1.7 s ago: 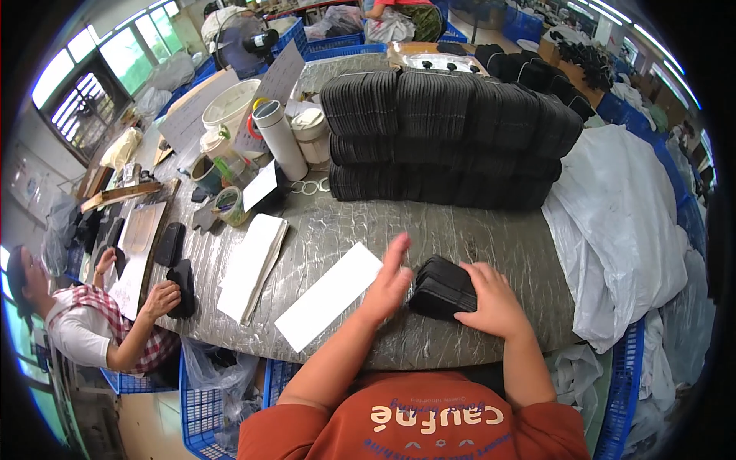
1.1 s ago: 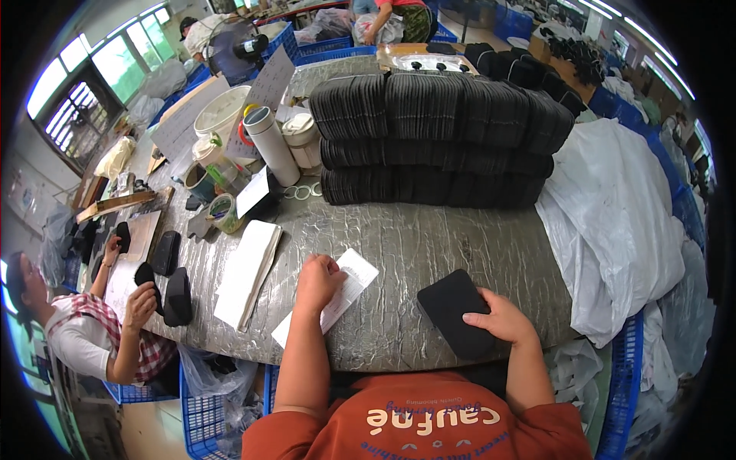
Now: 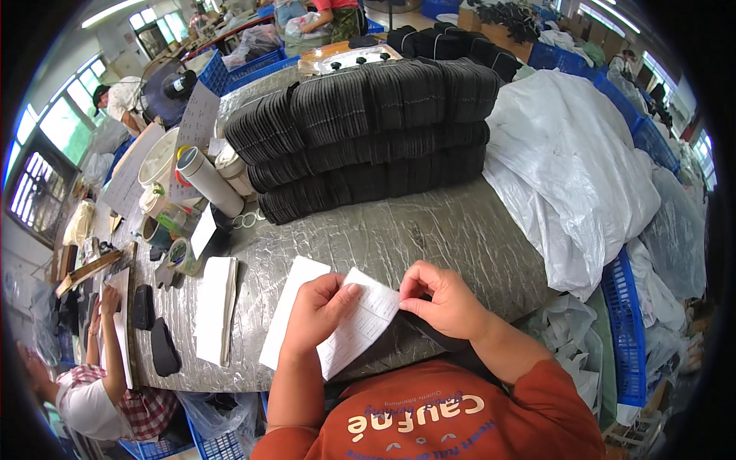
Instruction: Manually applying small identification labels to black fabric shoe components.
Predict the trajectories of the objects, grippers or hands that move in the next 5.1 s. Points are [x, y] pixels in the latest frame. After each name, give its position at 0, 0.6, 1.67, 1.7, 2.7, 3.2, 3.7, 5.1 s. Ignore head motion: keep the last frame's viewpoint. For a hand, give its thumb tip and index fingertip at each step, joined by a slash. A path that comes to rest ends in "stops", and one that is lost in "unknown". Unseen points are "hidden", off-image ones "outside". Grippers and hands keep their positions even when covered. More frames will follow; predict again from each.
white label sheet: [359, 322] [368, 330] [335, 366] [335, 366] [402, 356] [395, 351] [381, 344] [408, 370]
black fabric shoe piece: hidden hidden [435, 320] [435, 320] [441, 310] [477, 271] [472, 268] [472, 268]
small white label: hidden [389, 319] [415, 301] [415, 301] [428, 290] [471, 254] stops
small white label: hidden hidden hidden hidden hidden hidden [395, 314] [420, 298]
left hand: [354, 287]/[354, 295] [374, 284]/[376, 295] [406, 353]/[402, 344] [407, 351]/[402, 342] [416, 339]/[408, 335] [403, 319]/[397, 316] [390, 299]/[390, 310] [415, 346]/[410, 337]
right hand: [398, 311]/[402, 293] [402, 313]/[401, 312] [421, 293]/[420, 290] [420, 292]/[420, 290] [434, 279]/[442, 270] [478, 241]/[484, 228] [405, 317]/[407, 309] [425, 292]/[427, 272]

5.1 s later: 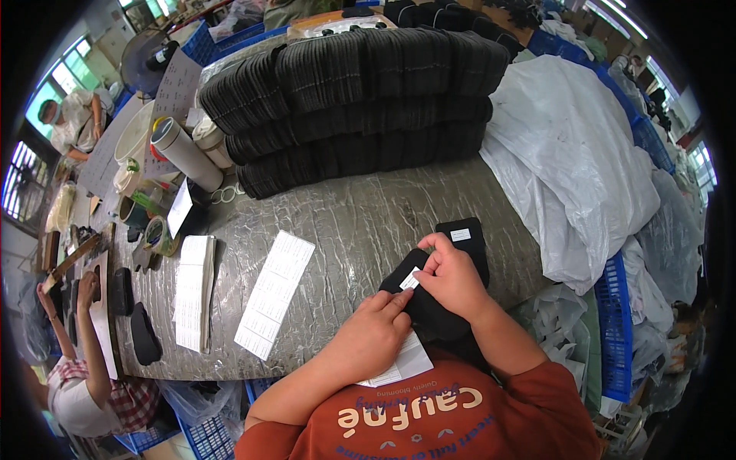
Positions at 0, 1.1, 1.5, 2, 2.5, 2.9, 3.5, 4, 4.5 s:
white label sheet: [400, 361] [386, 363] [374, 345] [382, 339] [374, 348] [377, 356] [392, 363] [399, 360] [398, 362]
black fabric shoe piece: [425, 301] [433, 295] [472, 253] [479, 247] stops
small white label: [411, 281] [406, 276] [437, 254] [472, 229] stops
small white label: hidden hidden hidden [379, 308] [368, 313] [414, 265] [408, 284] stops
left hand: [405, 332]/[400, 323] [390, 338]/[383, 332] [374, 311]/[367, 311] [375, 292]/[372, 305] [362, 294]/[363, 306] [375, 318]/[369, 317] [398, 340]/[393, 333] stops
right hand: [416, 274]/[419, 252] [420, 255]/[433, 254] [460, 230]/[472, 223] [391, 305]/[391, 295] [380, 321]/[382, 315] [424, 269]/[427, 266] [415, 272]/[415, 272] [414, 274]/[419, 253] [419, 261]/[426, 256]

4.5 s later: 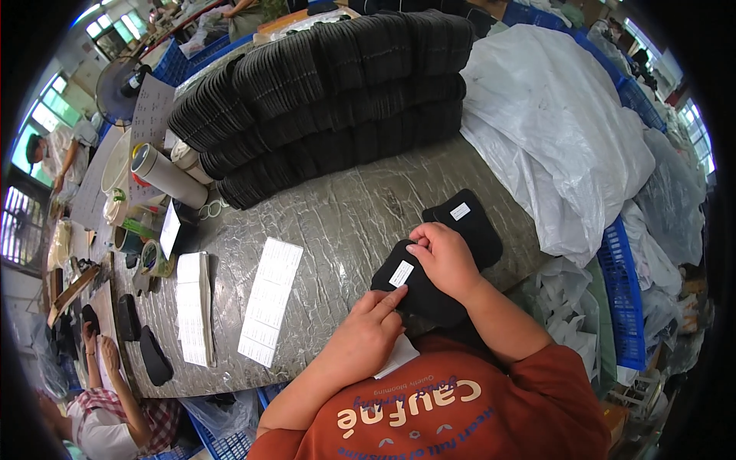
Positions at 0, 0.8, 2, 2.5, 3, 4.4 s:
white label sheet: [398, 355] [400, 355] [377, 310] [384, 336] [377, 345] [395, 356]
black fabric shoe piece: [417, 287] [422, 293] [465, 230] stops
small white label: [401, 274] [406, 274] [453, 220] stops
left hand: [398, 333]/[393, 325] [397, 331]/[390, 324] [374, 295]/[370, 287] [385, 316]/[384, 304] [362, 325]/[353, 315] [370, 350]/[380, 336]
right hand: [409, 251]/[415, 245] [418, 253]/[421, 247] [392, 282]/[391, 271] [391, 307]/[388, 298] [371, 324]/[366, 317] [395, 350]/[392, 335]

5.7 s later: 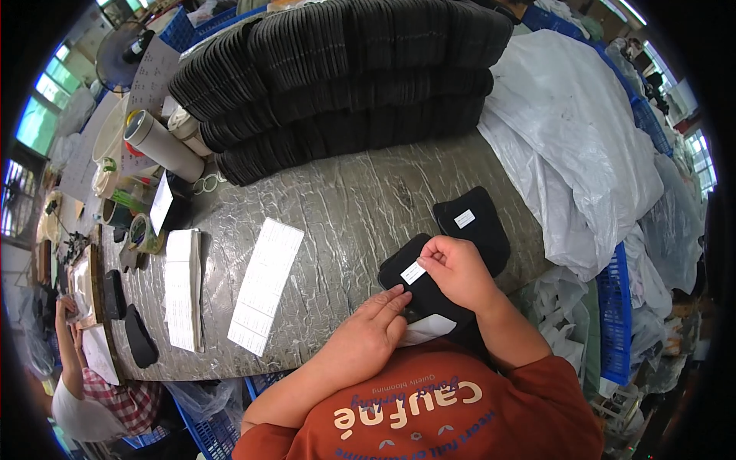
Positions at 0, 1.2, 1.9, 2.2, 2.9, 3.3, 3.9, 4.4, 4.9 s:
white label sheet: [423, 330] [419, 334] [391, 331] [388, 347] [369, 309] [370, 304] [367, 322] [325, 334] [322, 331]
black fabric shoe piece: [425, 287] [421, 285] [478, 229] stops
small white label: [413, 273] [412, 267] [459, 221] stops
small white label: hidden hidden hidden hidden hidden hidden [434, 245] [413, 271] [413, 269]
left hand: [394, 333]/[391, 327] [389, 336]/[389, 329] [364, 326]/[373, 305] [363, 359]/[371, 324] [356, 302]/[352, 289] [359, 295]/[349, 289] [355, 304]/[352, 302] [407, 333]/[395, 321] [408, 331]/[396, 317]
right hand: [418, 261]/[423, 262] [422, 251]/[434, 246] [632, 446]/[607, 453] [643, 414]/[614, 416] [388, 316]/[380, 273] [386, 302]/[385, 269] [438, 248]/[443, 249] [421, 264]/[421, 264] [420, 264]/[423, 252]

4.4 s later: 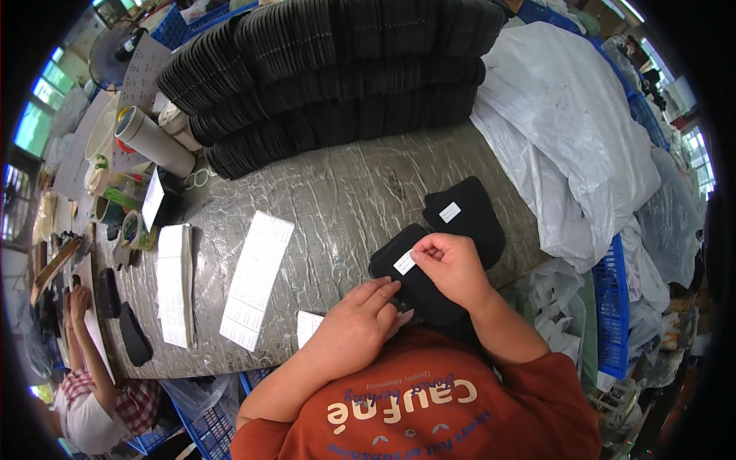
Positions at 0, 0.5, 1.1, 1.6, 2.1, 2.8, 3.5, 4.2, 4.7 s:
white label sheet: [316, 327] [313, 324] [396, 324] [390, 319] [377, 317] [382, 325] [309, 324] [382, 320] [375, 318]
black fabric shoe piece: [416, 281] [416, 281] [418, 278] [416, 265] [456, 220] [471, 223] stops
black fabric shoe piece: hidden hidden hidden hidden [415, 274] [415, 274] [415, 274] [463, 245] [413, 268]
small white label: [405, 262] [405, 260] [408, 257] [406, 247] [456, 213] [462, 212] stops
small white label: hidden hidden hidden hidden hidden [400, 259] [399, 254] [451, 220] [402, 253]
left hand: [400, 325]/[387, 313] [401, 324]/[388, 309] [391, 323]/[385, 314] [388, 315]/[380, 308] [379, 300]/[372, 298] [382, 316]/[378, 308] [387, 307]/[382, 298] [380, 308]/[375, 303] [372, 300]/[371, 293]
right hand: [413, 255]/[413, 255] [412, 255]/[415, 243] [415, 243]/[426, 230] [415, 228]/[427, 226] [458, 217]/[463, 216] [407, 248]/[409, 250] [406, 244]/[412, 228] [455, 206]/[465, 205] [418, 235]/[423, 237]

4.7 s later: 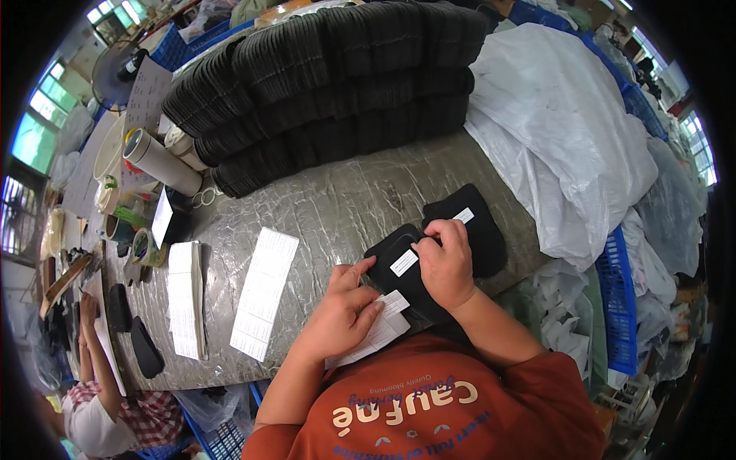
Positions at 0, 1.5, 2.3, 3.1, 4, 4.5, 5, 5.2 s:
white label sheet: [379, 325] [387, 330] [317, 331] [387, 327] stops
black fabric shoe piece: [412, 276] [471, 228] [471, 228] hidden hidden hidden hidden hidden
black fabric shoe piece: hidden [412, 279] [412, 279] [471, 233] stops
small white label: [404, 262] [463, 216] [463, 216] hidden hidden hidden hidden hidden
small white label: hidden [410, 254] [403, 264] [466, 214] stops
small white label: hidden hidden hidden [400, 293] [396, 262] stops
left hand: [376, 308]/[375, 302] [382, 316]/[377, 316] [389, 314]/[386, 310] [385, 305]/[379, 305] [386, 317]/[372, 315] [392, 310]/[381, 305] [389, 312]/[379, 309] [384, 320]/[375, 316]
right hand: [418, 244]/[423, 246] [418, 252]/[423, 250] [406, 256]/[410, 254] [480, 203]/[486, 198] [400, 252]/[403, 253] [401, 253]/[405, 246] [407, 246]/[418, 230] [408, 246]/[418, 233]

